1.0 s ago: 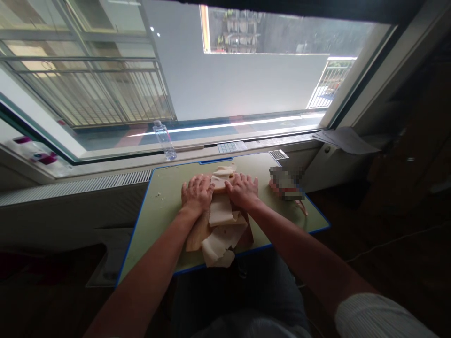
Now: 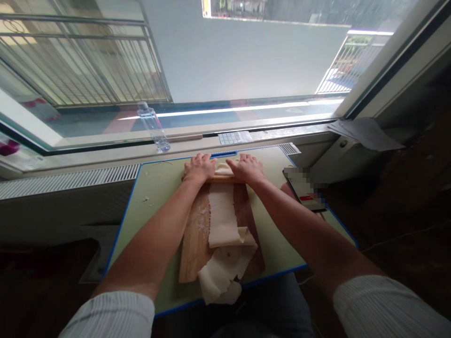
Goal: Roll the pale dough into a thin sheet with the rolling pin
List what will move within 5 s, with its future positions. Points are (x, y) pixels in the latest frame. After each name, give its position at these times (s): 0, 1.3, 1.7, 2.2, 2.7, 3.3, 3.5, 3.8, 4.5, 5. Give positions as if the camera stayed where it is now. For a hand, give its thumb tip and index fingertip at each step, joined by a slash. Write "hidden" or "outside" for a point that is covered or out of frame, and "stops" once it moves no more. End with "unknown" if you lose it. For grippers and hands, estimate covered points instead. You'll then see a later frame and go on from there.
wooden rolling pin: (222, 179) (222, 184) (223, 194) (223, 206) (224, 187) (224, 195) (225, 204) (224, 210) (224, 188) (223, 192)
left hand: (215, 158)/(210, 155) (214, 165)/(208, 158) (214, 182)/(209, 173) (213, 209)/(211, 192) (218, 168)/(211, 159) (217, 186)/(213, 175) (219, 204)/(214, 190) (218, 206)/(219, 202) (217, 163)/(213, 155) (218, 172)/(212, 163)
right hand: (227, 159)/(239, 156) (230, 166)/(239, 157) (233, 181)/(239, 172) (238, 200)/(243, 189) (234, 168)/(243, 161) (235, 183)/(242, 172) (237, 194)/(242, 184) (237, 198)/(238, 187) (232, 168)/(238, 161) (231, 178)/(239, 165)

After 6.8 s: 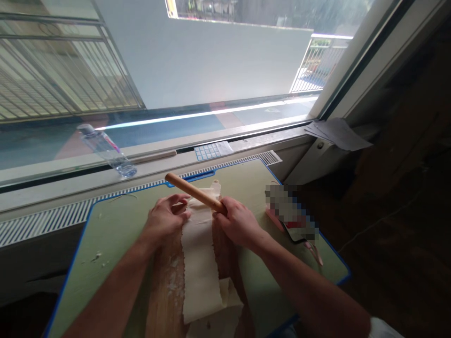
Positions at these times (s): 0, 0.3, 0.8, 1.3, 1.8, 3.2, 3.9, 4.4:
wooden rolling pin: (200, 195) (200, 189) (189, 194) (189, 192) (213, 193) (198, 225) (201, 208) (203, 228)
pale dough sheet: (202, 274) (203, 275) (204, 281) (203, 289) (204, 310) (211, 288) stops
left hand: (194, 213)/(188, 199) (196, 210)/(192, 194) (195, 227)/(195, 212) (184, 225)/(182, 216) (191, 229)/(187, 224) (185, 218)/(185, 210) (180, 202)/(179, 189) (183, 230)/(179, 215)
right hand: (218, 214)/(219, 213) (217, 208)/(217, 207) (206, 216)/(209, 214) (205, 219)/(207, 216) (200, 213)/(207, 203) (209, 226)/(208, 214) (211, 194)/(222, 183) (218, 216)/(228, 202)

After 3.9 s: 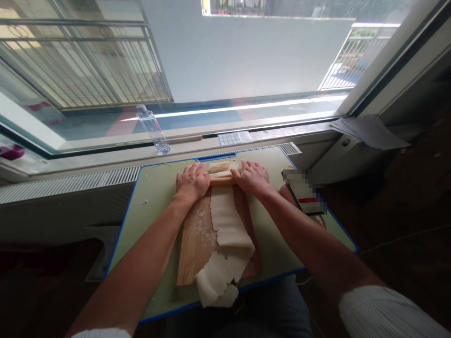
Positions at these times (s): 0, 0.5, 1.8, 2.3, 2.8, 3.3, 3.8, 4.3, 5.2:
wooden rolling pin: (221, 181) (223, 194) (223, 199) (221, 189) (223, 222) (224, 209) (226, 210) (225, 204) (226, 210)
left hand: (206, 173)/(205, 164) (209, 191)/(205, 182) (211, 190)/(208, 178) (211, 169)/(207, 159) (210, 220)/(211, 206) (215, 190)/(212, 175) (215, 196)/(210, 182) (215, 187)/(210, 175) (215, 199)/(210, 185)
right hand: (232, 169)/(241, 163) (237, 185)/(245, 178) (236, 187)/(241, 181) (231, 171)/(241, 162) (238, 216)/(239, 206) (229, 187)/(238, 175) (231, 193)/(244, 178) (229, 185)/(240, 172) (236, 197)/(245, 183)

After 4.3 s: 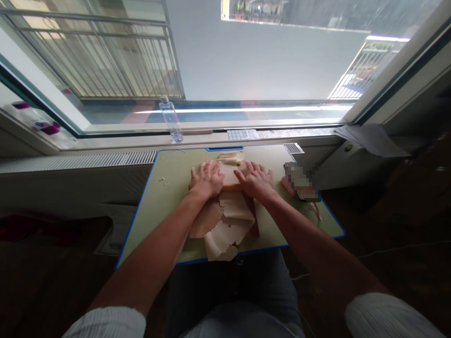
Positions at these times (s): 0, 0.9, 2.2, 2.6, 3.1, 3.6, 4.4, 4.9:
wooden rolling pin: (230, 188) (231, 193) (231, 193) (231, 196) (230, 177) (231, 189) (250, 163) (241, 157)
left hand: (223, 172)/(219, 162) (223, 181)/(219, 170) (223, 181)/(219, 170) (224, 187)/(219, 175) (225, 154)/(219, 147) (224, 174)/(221, 164) (219, 164)/(214, 160) (222, 156)/(220, 158)
right hand: (236, 170)/(246, 162) (241, 181)/(250, 171) (242, 181)/(249, 174) (242, 186)/(249, 178) (241, 154)/(249, 153) (240, 176)/(248, 167) (257, 178)/(257, 179) (250, 171)/(247, 174)

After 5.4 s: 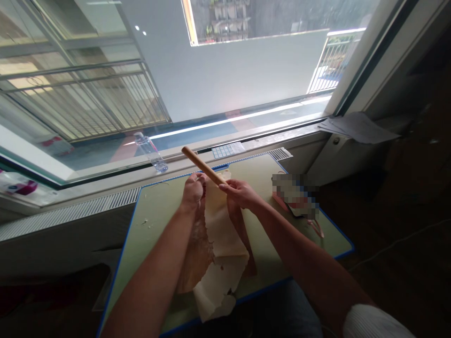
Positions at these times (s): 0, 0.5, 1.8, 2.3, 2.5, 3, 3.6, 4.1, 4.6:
wooden rolling pin: (209, 172) (202, 168) (215, 202) (219, 198) (220, 204) (219, 222) (223, 203) (218, 226) (218, 216)
left hand: (208, 175)/(205, 175) (213, 179)/(209, 172) (206, 192)/(206, 184) (209, 185)/(204, 175) (208, 191)/(204, 182) (205, 217)/(207, 208) (213, 183)/(205, 174) (205, 221)/(201, 204) (208, 200)/(203, 189)
right hand: (219, 185)/(221, 192) (216, 183)/(218, 190) (227, 203)/(226, 198) (234, 184)/(239, 179) (232, 192)/(239, 185) (231, 213)/(239, 210) (231, 181)/(241, 172) (229, 221)/(239, 204) (223, 198)/(237, 187)

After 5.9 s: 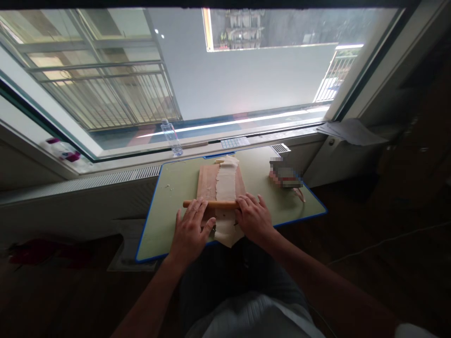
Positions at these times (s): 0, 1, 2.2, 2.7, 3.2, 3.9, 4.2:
wooden rolling pin: (218, 205) (233, 188) (237, 150) (222, 151) (217, 191) (226, 204) (226, 205)
pale dough sheet: (226, 198) (229, 198) (226, 188) stops
left hand: (211, 219)/(208, 203) (228, 211)/(226, 216) (229, 190)/(221, 182) (225, 200)/(227, 193) (212, 196)/(214, 196) (213, 191)/(212, 179) (213, 193)/(210, 182)
right hand: (237, 208)/(234, 201) (236, 213)/(240, 215) (224, 170)/(231, 170) (230, 175)/(231, 172) (231, 199)/(238, 198) (237, 194)/(240, 184) (237, 194)/(242, 185)

